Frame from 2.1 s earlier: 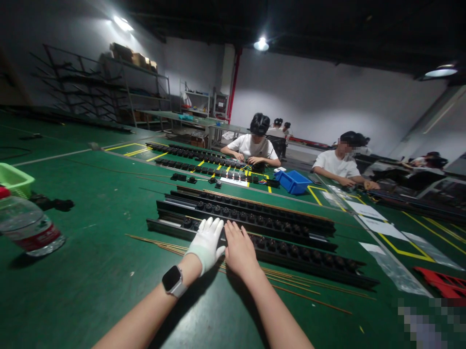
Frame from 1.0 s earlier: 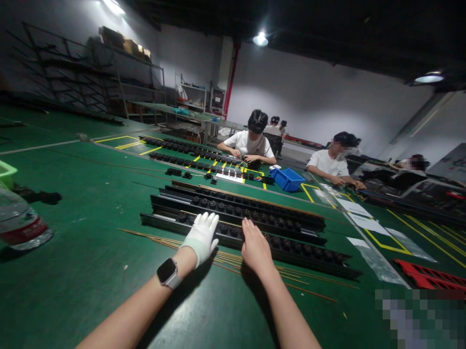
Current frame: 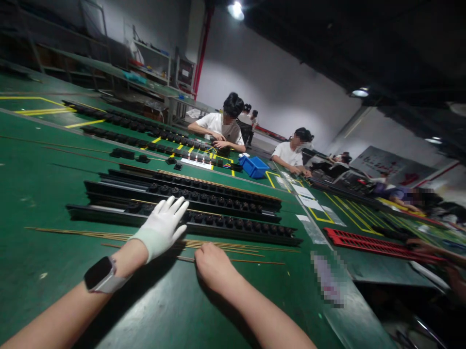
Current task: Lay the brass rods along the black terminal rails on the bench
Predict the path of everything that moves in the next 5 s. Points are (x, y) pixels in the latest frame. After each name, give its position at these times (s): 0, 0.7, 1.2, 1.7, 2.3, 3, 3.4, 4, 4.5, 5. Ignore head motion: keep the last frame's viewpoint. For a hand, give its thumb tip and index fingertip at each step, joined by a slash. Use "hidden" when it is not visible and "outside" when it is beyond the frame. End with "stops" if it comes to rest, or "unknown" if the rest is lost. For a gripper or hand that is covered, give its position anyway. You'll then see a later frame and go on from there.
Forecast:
thin brass rod: (191, 259) (205, 245) (220, 220) (213, 214) (219, 215) (214, 214) (219, 214) (214, 214) stops
left hand: (185, 224)/(189, 205) (216, 244)/(215, 246) (212, 217)/(215, 216) (204, 215)/(209, 206) (229, 225)/(231, 216) (243, 233)/(243, 216) (250, 239)/(251, 221) stops
right hand: (204, 261)/(200, 261) (261, 255)/(253, 250) (270, 235)/(266, 232) (275, 228)/(271, 226) (274, 224)/(269, 225) (273, 224)/(269, 225) (307, 207)/(302, 208) (284, 201)/(287, 213) (278, 202)/(281, 213) (262, 211)/(265, 220)

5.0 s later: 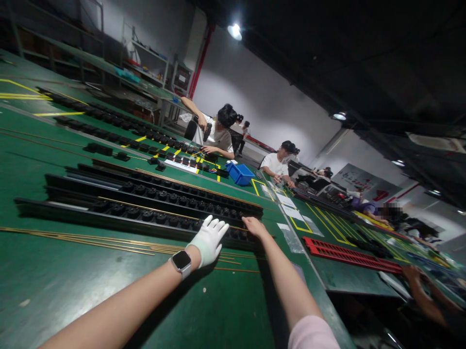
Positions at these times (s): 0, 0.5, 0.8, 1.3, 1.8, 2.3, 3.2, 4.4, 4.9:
left hand: (223, 245)/(230, 226) (222, 245)/(230, 226) (222, 245)/(230, 226) (222, 246)/(229, 226) (219, 242)/(220, 220) (218, 240)/(221, 221) (214, 235)/(222, 220) stops
right hand: (243, 217)/(245, 226) (237, 215)/(240, 227) (237, 217)/(238, 226) (233, 216)/(234, 225) (232, 215)/(230, 224) (227, 216)/(225, 223) (250, 223)/(248, 228) (267, 251)/(262, 229) (261, 249)/(253, 228)

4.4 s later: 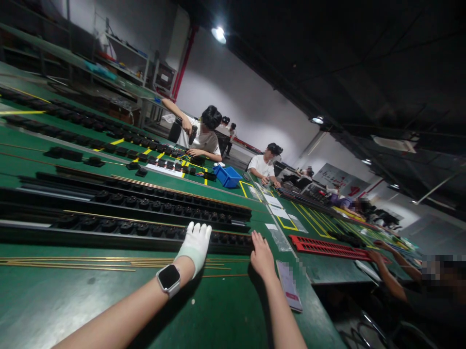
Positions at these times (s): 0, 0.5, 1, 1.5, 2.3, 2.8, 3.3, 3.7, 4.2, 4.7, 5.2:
left hand: (201, 241)/(211, 228) (201, 243)/(210, 228) (214, 252)/(218, 231) (212, 253)/(218, 231) (211, 253)/(218, 231) stops
right hand: (256, 255)/(251, 233) (250, 253)/(242, 232) (246, 251)/(238, 230) (241, 252)/(234, 230) (254, 254)/(247, 231) (261, 254)/(254, 233) (252, 253)/(242, 231) (243, 251)/(233, 230) (238, 249)/(227, 230) (233, 247)/(223, 231) (234, 247)/(223, 231)

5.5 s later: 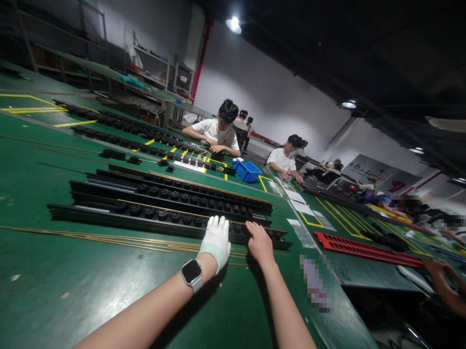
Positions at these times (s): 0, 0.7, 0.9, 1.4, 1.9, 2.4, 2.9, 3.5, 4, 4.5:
thin brass rod: (229, 264) (229, 264) (229, 264) (229, 264) (229, 264) (229, 264) (229, 264) (212, 265) (207, 219) (205, 219)
left hand: (230, 243)/(227, 221) (232, 242)/(234, 221) (232, 242)/(234, 221) (231, 242)/(234, 221) (230, 243)/(234, 221) (231, 242)/(234, 221) (218, 250)/(224, 244) (197, 266)/(198, 266) (166, 218)/(174, 208) (169, 220)/(173, 206)
right hand: (256, 239)/(245, 223) (250, 237)/(239, 219) (248, 240)/(237, 220) (263, 240)/(251, 222) (277, 244)/(267, 224) (284, 247)/(277, 227) (255, 250)/(248, 245) (227, 265)/(223, 269) (197, 223)/(187, 219) (186, 218)/(175, 214)

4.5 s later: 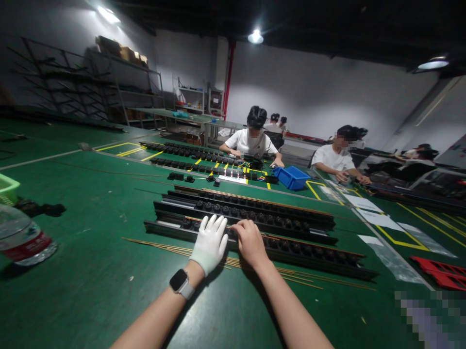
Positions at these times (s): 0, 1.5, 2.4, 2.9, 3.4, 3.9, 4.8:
thin brass rod: (259, 235) (264, 234) (264, 233) (264, 234) (264, 233) (265, 234) (269, 236)
right hand: (240, 233)/(231, 229) (264, 244)/(257, 220) (287, 259)/(280, 229) (279, 260)/(267, 228) (265, 259)/(253, 229) (256, 255)/(244, 229) (256, 255)/(245, 230)

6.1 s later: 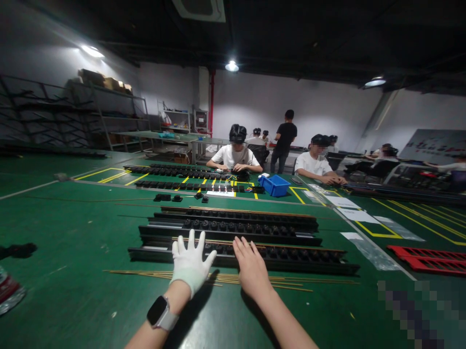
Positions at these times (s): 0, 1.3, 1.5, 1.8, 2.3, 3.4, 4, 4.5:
left hand: (213, 252)/(204, 233) (219, 259)/(216, 238) stops
right hand: (246, 266)/(233, 242) (243, 268)/(235, 239) (248, 268)/(239, 238) (257, 269)/(246, 238) (268, 269)/(257, 240) (261, 266)/(252, 238) (244, 263)/(240, 238) (237, 265)/(231, 240)

